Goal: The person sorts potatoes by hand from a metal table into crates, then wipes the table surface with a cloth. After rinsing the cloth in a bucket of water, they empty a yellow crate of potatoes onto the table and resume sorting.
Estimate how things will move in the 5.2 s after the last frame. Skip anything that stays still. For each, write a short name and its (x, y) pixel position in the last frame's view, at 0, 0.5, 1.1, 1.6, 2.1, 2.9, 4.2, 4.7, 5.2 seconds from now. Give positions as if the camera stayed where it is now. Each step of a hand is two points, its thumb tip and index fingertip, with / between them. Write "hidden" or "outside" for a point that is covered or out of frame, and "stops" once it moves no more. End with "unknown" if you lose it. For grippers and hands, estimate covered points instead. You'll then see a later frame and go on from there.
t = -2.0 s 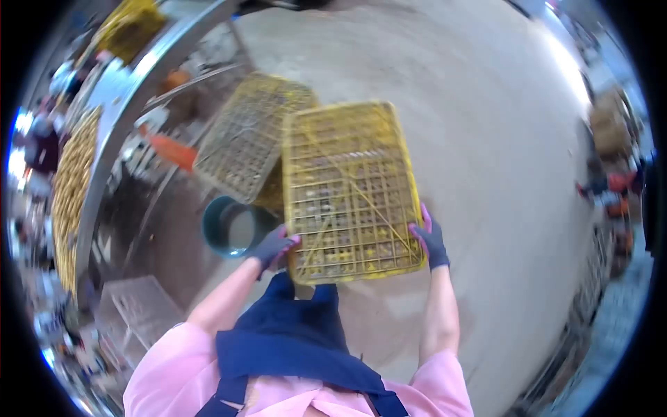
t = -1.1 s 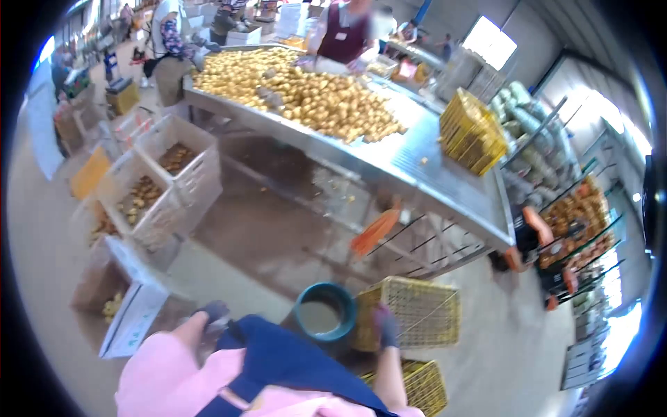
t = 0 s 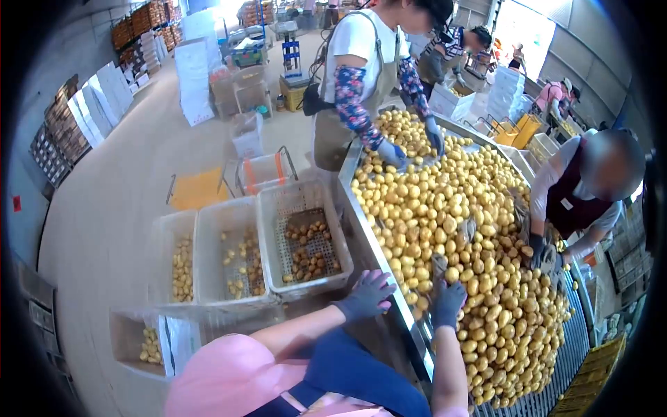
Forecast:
grey-brown cloth: (440, 271) (474, 274) (522, 310) (493, 311) (490, 302) (531, 343) (557, 318) (543, 284) (482, 307)
left hand: (389, 305)/(394, 286) (414, 265)/(424, 249) (486, 236)/(491, 230) (506, 266)/(506, 260) (283, 189)/(275, 178) (475, 269)/(493, 259) (515, 214)/(513, 208) (531, 97)/(527, 82) (467, 244)/(470, 217)
right hand: (439, 289)/(446, 281) (511, 272)/(507, 275) (565, 384)/(568, 388) (505, 344)/(516, 341) (503, 340)/(516, 341) (578, 400)/(580, 396) unknown

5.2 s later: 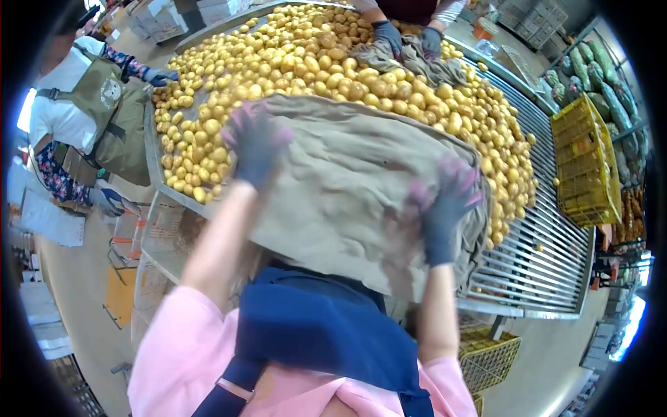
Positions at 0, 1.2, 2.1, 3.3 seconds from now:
grey-brown cloth: (354, 188) (268, 95) (280, 96) (357, 80)
left hand: (285, 133)/(262, 106) (247, 74)/(237, 65) (252, 102)/(256, 92) (131, 140)/(139, 124)
right hand: (412, 187)/(445, 161) (277, 66)/(278, 52) (285, 57)/(279, 48) (613, 99)/(613, 99)

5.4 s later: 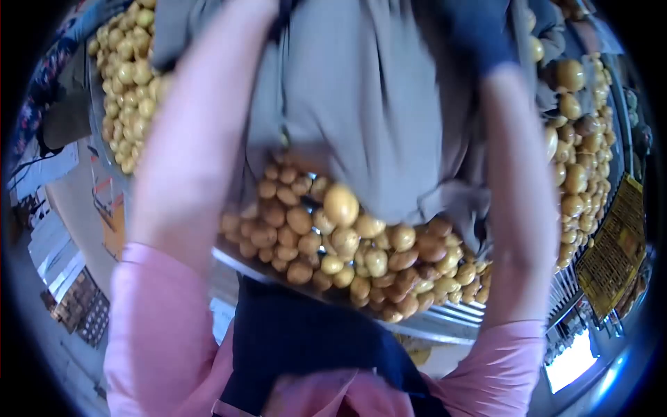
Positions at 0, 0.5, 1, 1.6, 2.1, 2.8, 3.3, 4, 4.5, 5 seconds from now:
grey-brown cloth: hidden (350, 69) (363, 148) (360, 157) (530, 253) (428, 290) (446, 180) (448, 271) (450, 274) (556, 376)

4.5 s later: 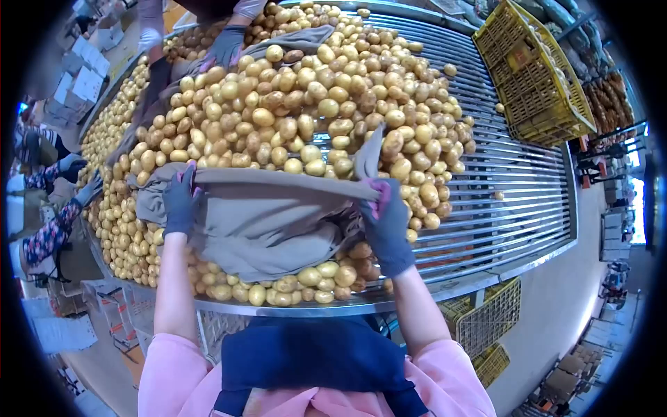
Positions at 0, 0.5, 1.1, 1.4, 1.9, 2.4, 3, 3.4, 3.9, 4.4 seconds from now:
grey-brown cloth: (273, 217) (432, 161) (366, 129) (362, 138) (358, 160) (341, 153) (403, 134) (435, 133) (494, 148) (309, 217)
left hand: (196, 189)/(193, 164) (220, 71)/(204, 43) (350, 59)/(336, 46) (343, 148)/(333, 118) (320, 138)/(311, 115) (283, 137)/(276, 112) (273, 144)/(268, 138) (250, 114)/(248, 115) unknown
right hand: (358, 199)/(369, 185) (576, 124)/(583, 115) (376, 58)/(389, 40) (382, 130)/(380, 106) (318, 118)/(314, 92) (394, 142)/(399, 121) (547, 90)/(554, 66) (584, 132)/(587, 112) (595, 233)/(610, 211) (362, 250)/(368, 211)

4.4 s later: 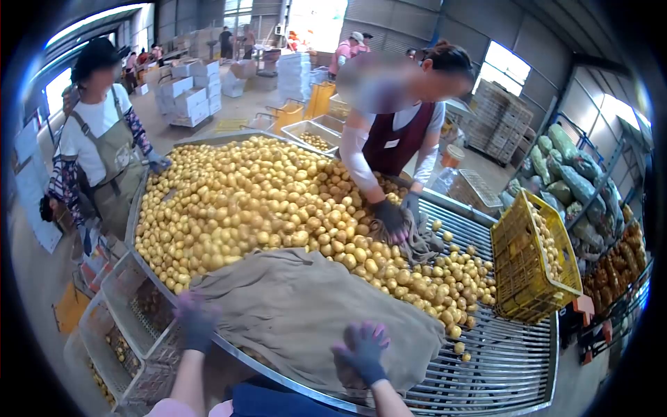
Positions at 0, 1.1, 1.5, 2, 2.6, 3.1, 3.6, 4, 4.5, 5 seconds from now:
grey-brown cloth: (313, 313) (245, 234) (253, 215) (243, 237) (351, 272) (333, 294) (310, 291) stops
left hand: (215, 308)/(196, 295) (228, 201)/(228, 189) (240, 199)/(238, 194) (218, 243)/(220, 230) (187, 274)/(184, 255) (208, 318)/(215, 293) (189, 286)/(187, 264) (182, 280)/(177, 263) (176, 276)/(175, 263) (176, 276)/(176, 265)
right hand: (337, 347)/(354, 326) (233, 211)/(243, 193) (243, 207)/(254, 192) (239, 258)/(244, 261) (473, 329)/(491, 313) (323, 337)/(331, 341) (473, 214)/(486, 207) (431, 264)/(451, 257) (326, 287)/(337, 282) (328, 288)/(337, 284)

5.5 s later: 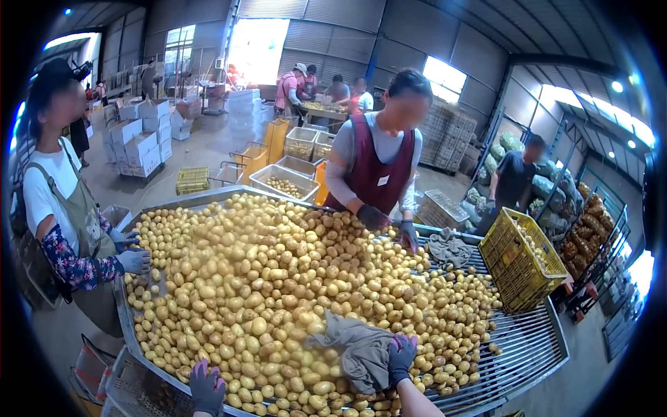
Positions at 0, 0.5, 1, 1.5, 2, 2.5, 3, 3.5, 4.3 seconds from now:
grey-brown cloth: (356, 349) (356, 349) (356, 349) (356, 349) (356, 349) (356, 349) (366, 344) (369, 356) (374, 374)
right hand: (391, 344)/(396, 338) (391, 344)/(395, 338) (390, 344)/(393, 339) (392, 345)/(394, 340) (392, 344)/(394, 339) (392, 344)/(394, 339) (346, 357)/(354, 349) unknown

